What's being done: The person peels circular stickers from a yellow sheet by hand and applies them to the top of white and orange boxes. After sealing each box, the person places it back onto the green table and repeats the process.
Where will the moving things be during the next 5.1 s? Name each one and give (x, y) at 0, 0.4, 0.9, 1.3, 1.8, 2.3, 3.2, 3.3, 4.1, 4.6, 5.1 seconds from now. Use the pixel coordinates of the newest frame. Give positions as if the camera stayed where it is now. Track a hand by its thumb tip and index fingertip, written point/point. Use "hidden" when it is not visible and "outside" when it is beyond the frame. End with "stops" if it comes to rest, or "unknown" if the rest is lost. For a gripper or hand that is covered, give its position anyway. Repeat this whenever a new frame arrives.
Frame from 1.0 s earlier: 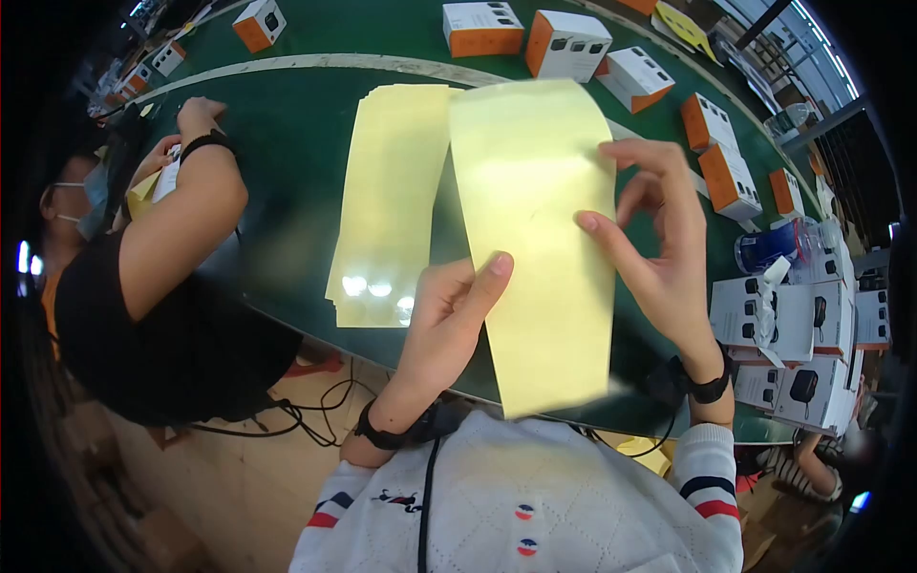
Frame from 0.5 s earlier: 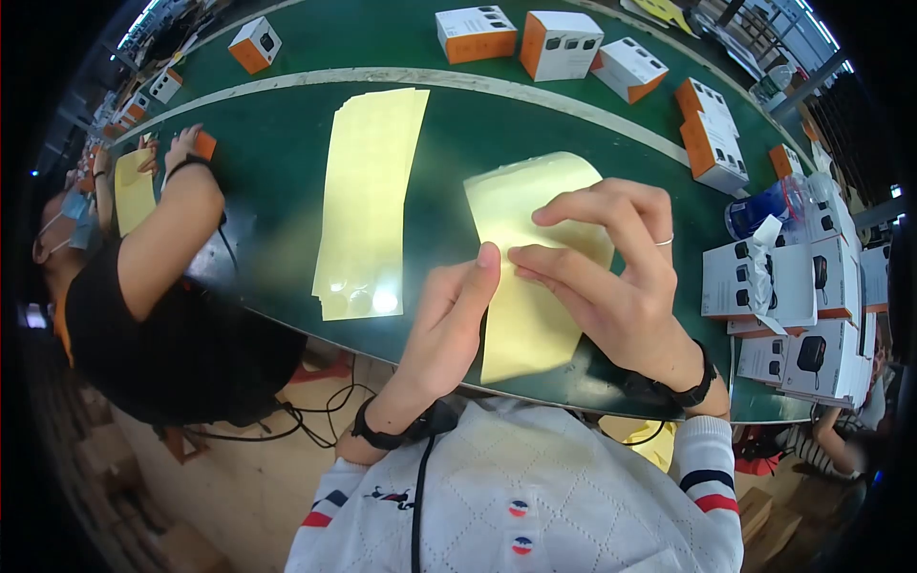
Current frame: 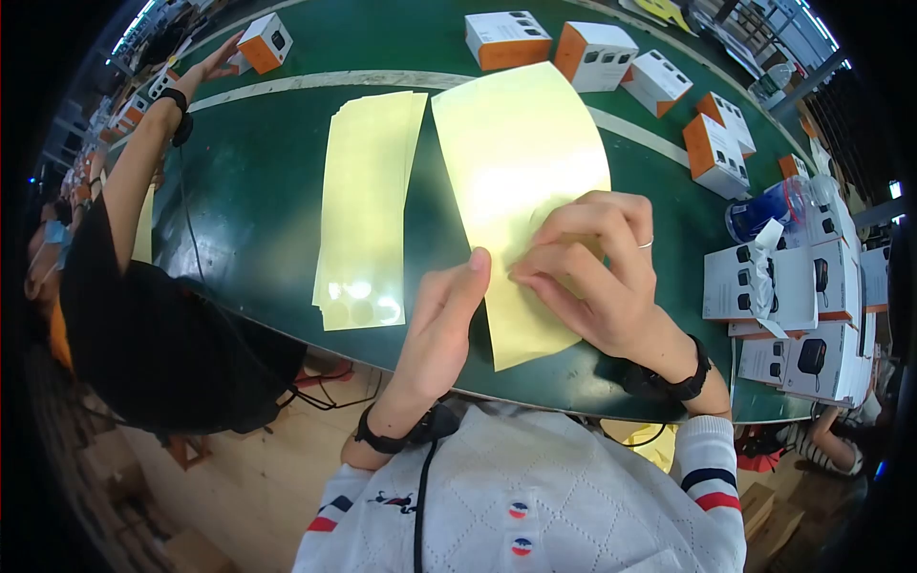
yellow sticker sheet: (523, 215) (492, 217) (481, 232) (418, 222) (540, 156) (503, 164) (441, 154) (435, 156) (405, 164) (376, 243) hidden
white and orange box: (595, 56) (595, 56) (595, 56) (653, 85) (554, 303) (532, 310) (484, 279) (476, 278) (449, 280) (512, 176) (786, 127)
clear circular sticker: hidden hidden hidden hidden (504, 186) (588, 301) (543, 275) (533, 296) hidden hidden hidden
left hand: (471, 241)/(489, 300) (449, 229)/(479, 281) (411, 221)/(437, 230) (379, 239)/(347, 196) (550, 348)/(545, 225) (504, 329)/(486, 259) (462, 304)/(439, 236) (455, 299)/(435, 236) (423, 294)/(404, 230) (325, 257)/(320, 210) (133, 257)/(116, 220)
right hand: (539, 281)/(533, 259) (519, 264)/(502, 248) (614, 73)/(585, 44) (682, 104)/(631, 36) (620, 343)/(530, 176) (618, 318)/(619, 296) (562, 302)/(575, 286) (557, 322)/(572, 305) (483, 314)/(469, 223) (545, 239)/(491, 112) unknown

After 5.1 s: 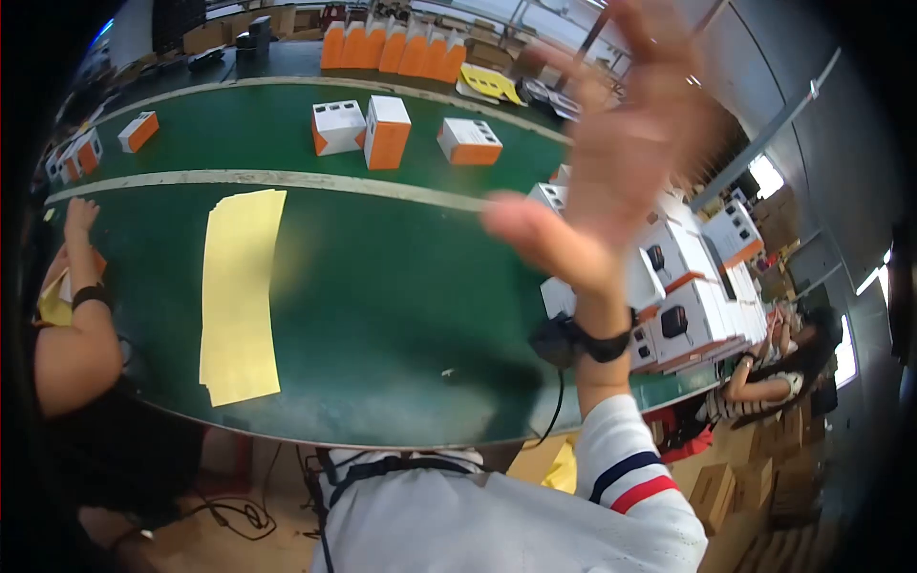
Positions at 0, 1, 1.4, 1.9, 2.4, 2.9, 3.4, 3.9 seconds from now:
yellow sticker sheet: hidden hidden (297, 229) (381, 219) (377, 233) (363, 236) (336, 214) (329, 280)
left hand: (87, 274)/(75, 242) (122, 287)/(108, 254) (273, 260)/(264, 218) (355, 249)/(356, 224) (350, 256)/(383, 265) (325, 245)/(370, 267) (306, 268)/(351, 300) (281, 303)/(323, 300)
right hand: (491, 185)/(620, 10) (749, 375)/(849, 327) (574, 292)/(654, 165) (418, 221)/(424, 186) (395, 261)/(392, 234) (390, 265)/(381, 240) (384, 290)/(360, 274) (375, 323)/(354, 314)

